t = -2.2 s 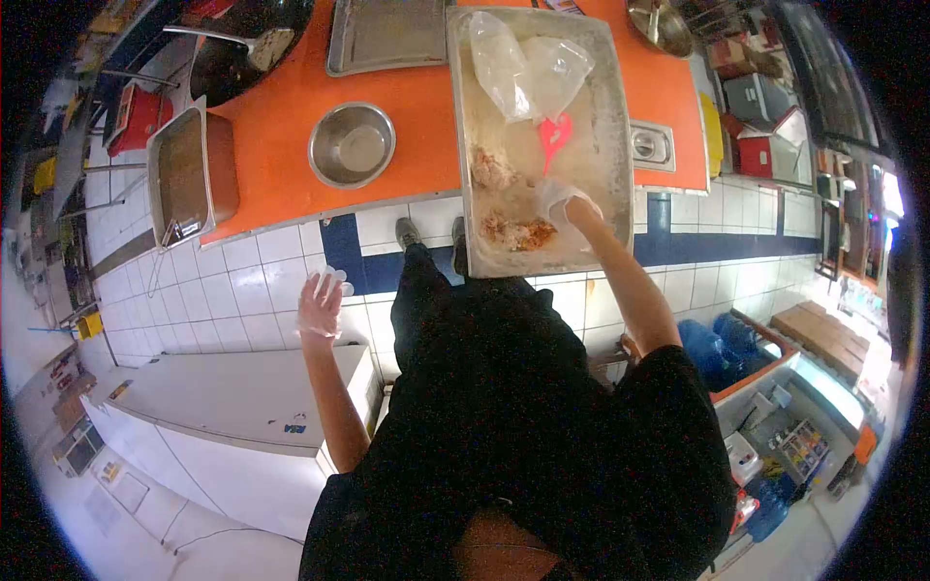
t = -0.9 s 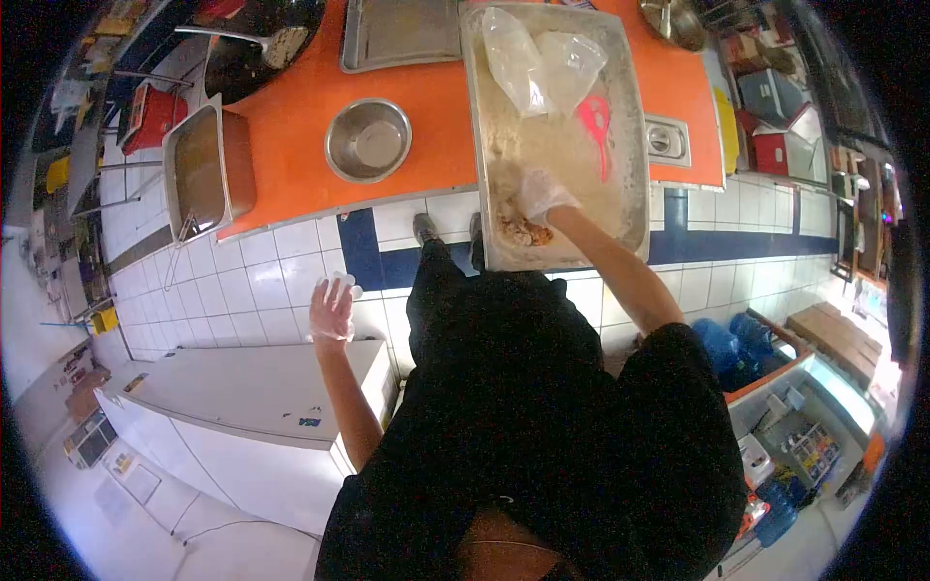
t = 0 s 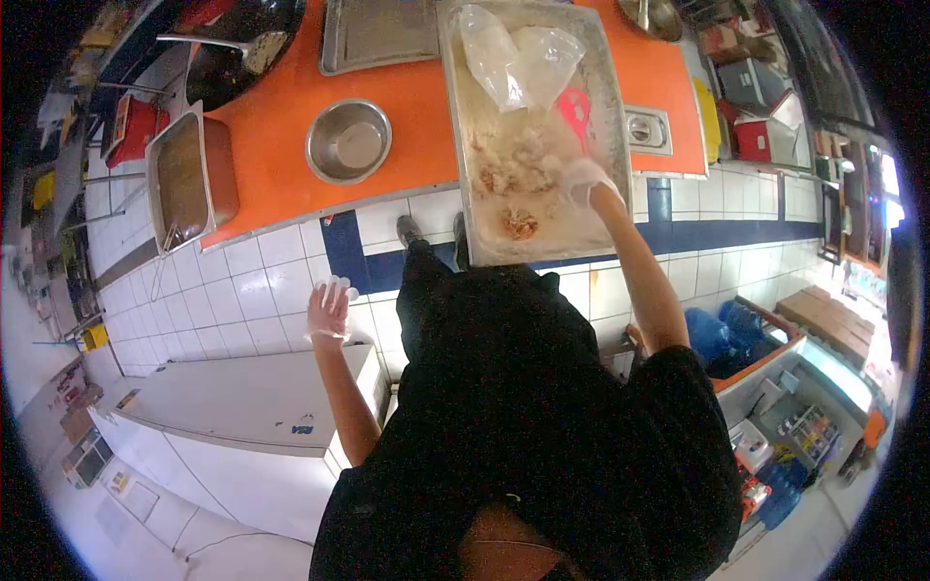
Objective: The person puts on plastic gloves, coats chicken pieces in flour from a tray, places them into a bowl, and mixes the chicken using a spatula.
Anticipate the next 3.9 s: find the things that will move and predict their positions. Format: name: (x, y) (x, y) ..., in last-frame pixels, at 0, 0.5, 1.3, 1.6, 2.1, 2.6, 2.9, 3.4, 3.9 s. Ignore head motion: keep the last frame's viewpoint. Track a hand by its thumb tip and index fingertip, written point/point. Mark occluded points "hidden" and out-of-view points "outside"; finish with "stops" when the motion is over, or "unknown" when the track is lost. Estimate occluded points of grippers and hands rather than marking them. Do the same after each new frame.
batch of chicken pieces: (519, 177) (519, 165) (510, 167) (504, 167) (523, 180) (495, 169) (495, 176) (502, 190) (485, 136)
left hand: (344, 312)/(340, 296) (346, 319)/(342, 306) (342, 314)/(343, 301) (344, 335)/(339, 320) (343, 327)/(337, 312) (342, 325)/(339, 313) (348, 324)/(351, 311) (427, 216)/(432, 209) (442, 191)/(433, 178)
right hand: (559, 192)/(561, 191) (507, 199)/(510, 194) (509, 175)/(494, 162) (508, 174)/(501, 156) (521, 166)/(521, 151) (510, 196)/(501, 168) (495, 174)/(483, 149) (503, 177)/(489, 158) (490, 155)/(476, 130)

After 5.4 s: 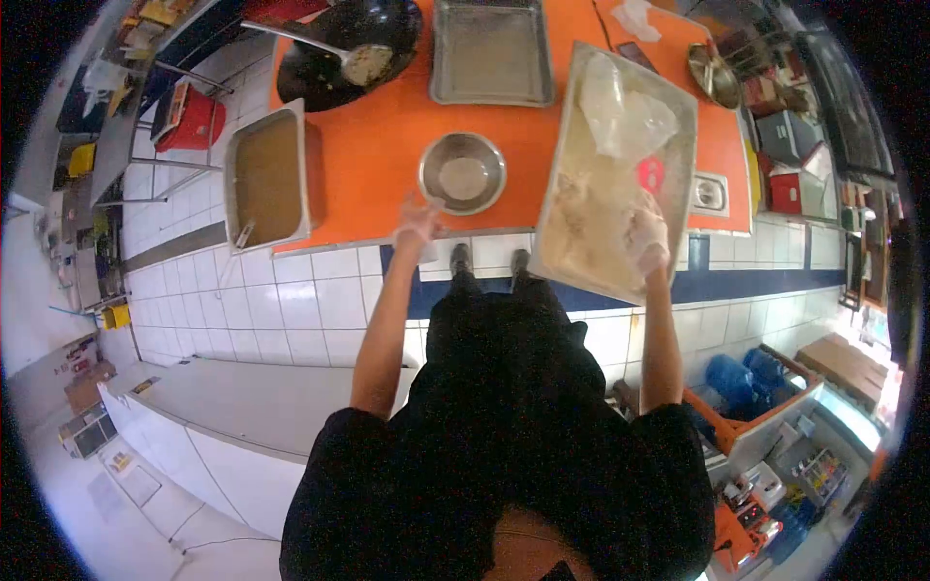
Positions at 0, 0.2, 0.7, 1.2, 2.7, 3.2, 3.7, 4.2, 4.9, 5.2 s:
round steel bowl: (462, 173) (464, 173) (483, 172) stops
batch of chicken pieces: (634, 228) (641, 235) (479, 174) stops
left hand: (436, 205)/(423, 198) (445, 197)/(437, 180) (456, 191)/(454, 180) (399, 206)/(399, 196) (416, 360)/(420, 357) (414, 358)/(418, 355) (403, 361)/(407, 360) (403, 382)/(396, 364) (397, 360)/(411, 352) (394, 357)/(403, 355)
right hand: (622, 220)/(618, 205) (662, 224)/(652, 207) (480, 174)/(476, 172) (574, 176)/(575, 162) (608, 221)/(602, 212) (605, 229)/(600, 226) (576, 219)/(570, 212) (498, 183)/(494, 175) (628, 226)/(627, 226) (601, 200)/(599, 201)

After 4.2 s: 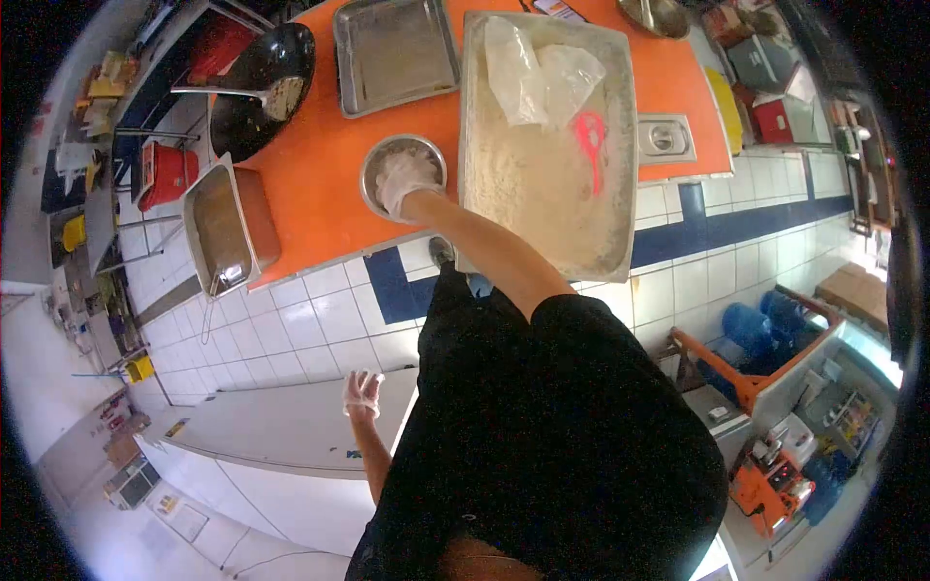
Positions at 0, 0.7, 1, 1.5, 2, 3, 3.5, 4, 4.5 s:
round steel bowl: (403, 177) (403, 177) (403, 177) (403, 177) (403, 177) (378, 192) (290, 215) stops
pink plastic spatula: (591, 141) (591, 141) (591, 141) (591, 141) (589, 131) (591, 158) (264, 190) (232, 205) (235, 226)
batch of chicken pieces: (401, 179) (401, 179) (401, 179) (401, 179) (401, 179) (364, 203) (270, 230) (267, 239) (267, 239)
left hand: (382, 391)/(373, 374) (380, 368)/(390, 359) (368, 368)/(379, 364) (385, 389)/(392, 383) (361, 354)/(364, 352) (368, 223)/(367, 208) (305, 269)/(301, 250) (264, 373)/(272, 364) (326, 416)/(333, 409)
right hand: (397, 190)/(395, 183) (577, 194)/(577, 193) (535, 173)/(536, 174) (517, 147)/(516, 146) (570, 162)/(568, 159) (585, 208)/(582, 198) (239, 217)/(235, 216) (224, 226)/(231, 221) (218, 236)/(226, 231)

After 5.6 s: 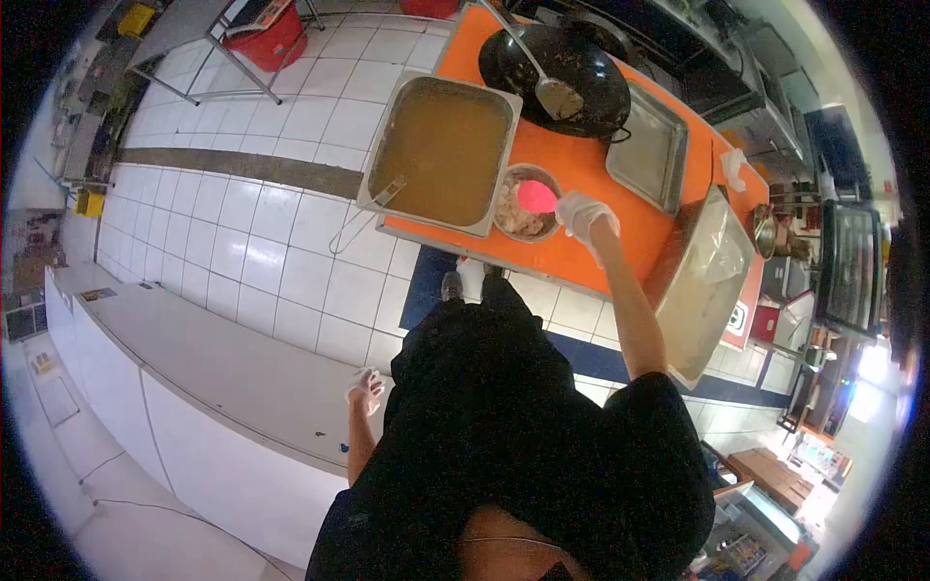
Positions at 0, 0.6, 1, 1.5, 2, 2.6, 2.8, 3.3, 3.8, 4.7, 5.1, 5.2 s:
round steel bowl: (527, 203) (527, 203) (527, 203) (527, 203) (527, 203) (527, 203) (527, 203) (527, 203) (528, 203) (534, 226) stops
pink plastic spatula: (539, 199) (453, 151) (431, 161) (503, 159) (553, 187) (457, 182) (461, 180) (545, 189) (526, 208) (535, 236) (536, 231) (538, 229)
batch of chicken pieces: (522, 211) (522, 211) (522, 211) (522, 211) (522, 211) (522, 211) (522, 211) (522, 211) (522, 206) (531, 228) stops
left hand: (368, 370)/(371, 368) (363, 359)/(360, 357) (375, 393)/(376, 392) (369, 368)/(372, 369) (368, 363)/(366, 361) (365, 372)/(365, 369) (372, 382)/(372, 379) (369, 336)/(365, 334) (511, 237)/(512, 238) stops
right hand: (566, 224)/(564, 222) (492, 162)/(489, 159) (464, 169)/(470, 177) (536, 169)/(531, 173) (576, 215)/(579, 219) (492, 187)/(497, 188) (497, 190)/(500, 192) (564, 211)/(569, 216) (535, 223)/(540, 230) (549, 258)/(556, 253) (548, 241)/(552, 252) (556, 247)/(559, 246)

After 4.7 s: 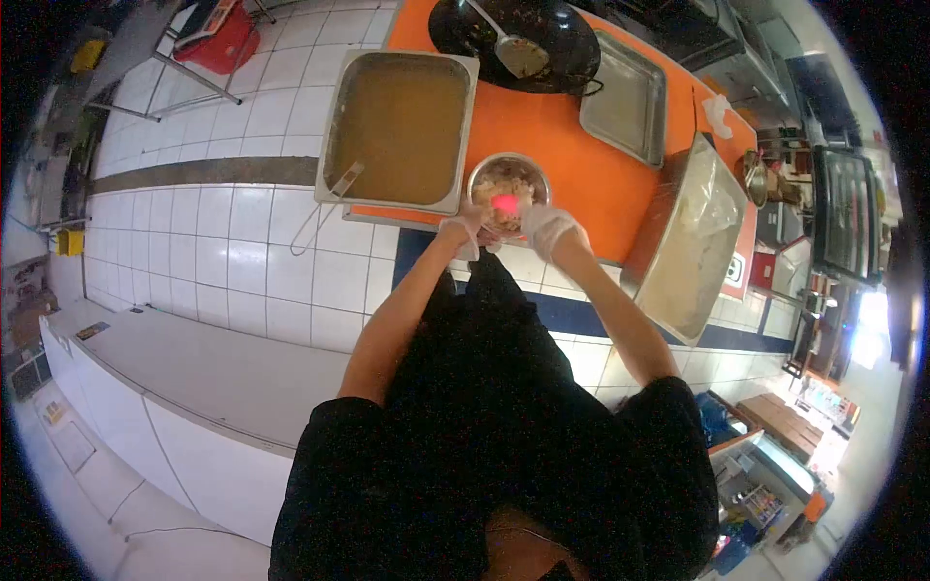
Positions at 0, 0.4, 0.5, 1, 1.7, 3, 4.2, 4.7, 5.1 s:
pink plastic spatula: (509, 205) (509, 199) (512, 196) (500, 196) (532, 180) (513, 216) (518, 196) (504, 223) (518, 185)
left hand: (493, 212)/(486, 210) (489, 209)/(483, 205) (488, 210)/(485, 208) (488, 209)/(491, 212) (487, 222)/(489, 220) (475, 204)/(467, 181) (471, 199)/(483, 212) (480, 205)/(479, 199) (475, 208)/(468, 198)
right hand: (526, 227)/(534, 221) (523, 208)/(530, 219) (533, 214)/(537, 212) (521, 221)/(523, 214) (547, 213)/(547, 209) (523, 229)/(535, 228) (532, 221)/(538, 209) (523, 240)/(525, 231) (526, 211)/(527, 195)

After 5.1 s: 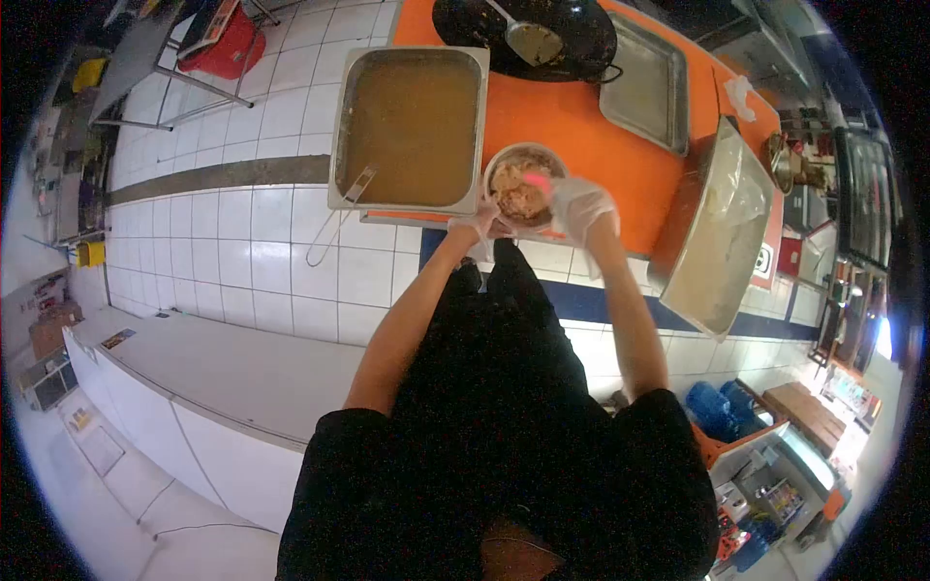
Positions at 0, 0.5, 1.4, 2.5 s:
round steel bowl: (526, 186) (530, 189) (529, 184) (737, 254)
pink plastic spatula: (539, 182) (530, 223) (519, 205) (739, 256)
batch of chicken pieces: (520, 190) (526, 192) (528, 181) (734, 256)
left hand: (496, 204)/(489, 194) (501, 204)/(495, 184) (499, 203)/(499, 193) (726, 262)/(723, 246)
right hand: (549, 209)/(548, 192) (544, 237)/(548, 235) (538, 228)/(542, 225) (738, 285)/(736, 278)

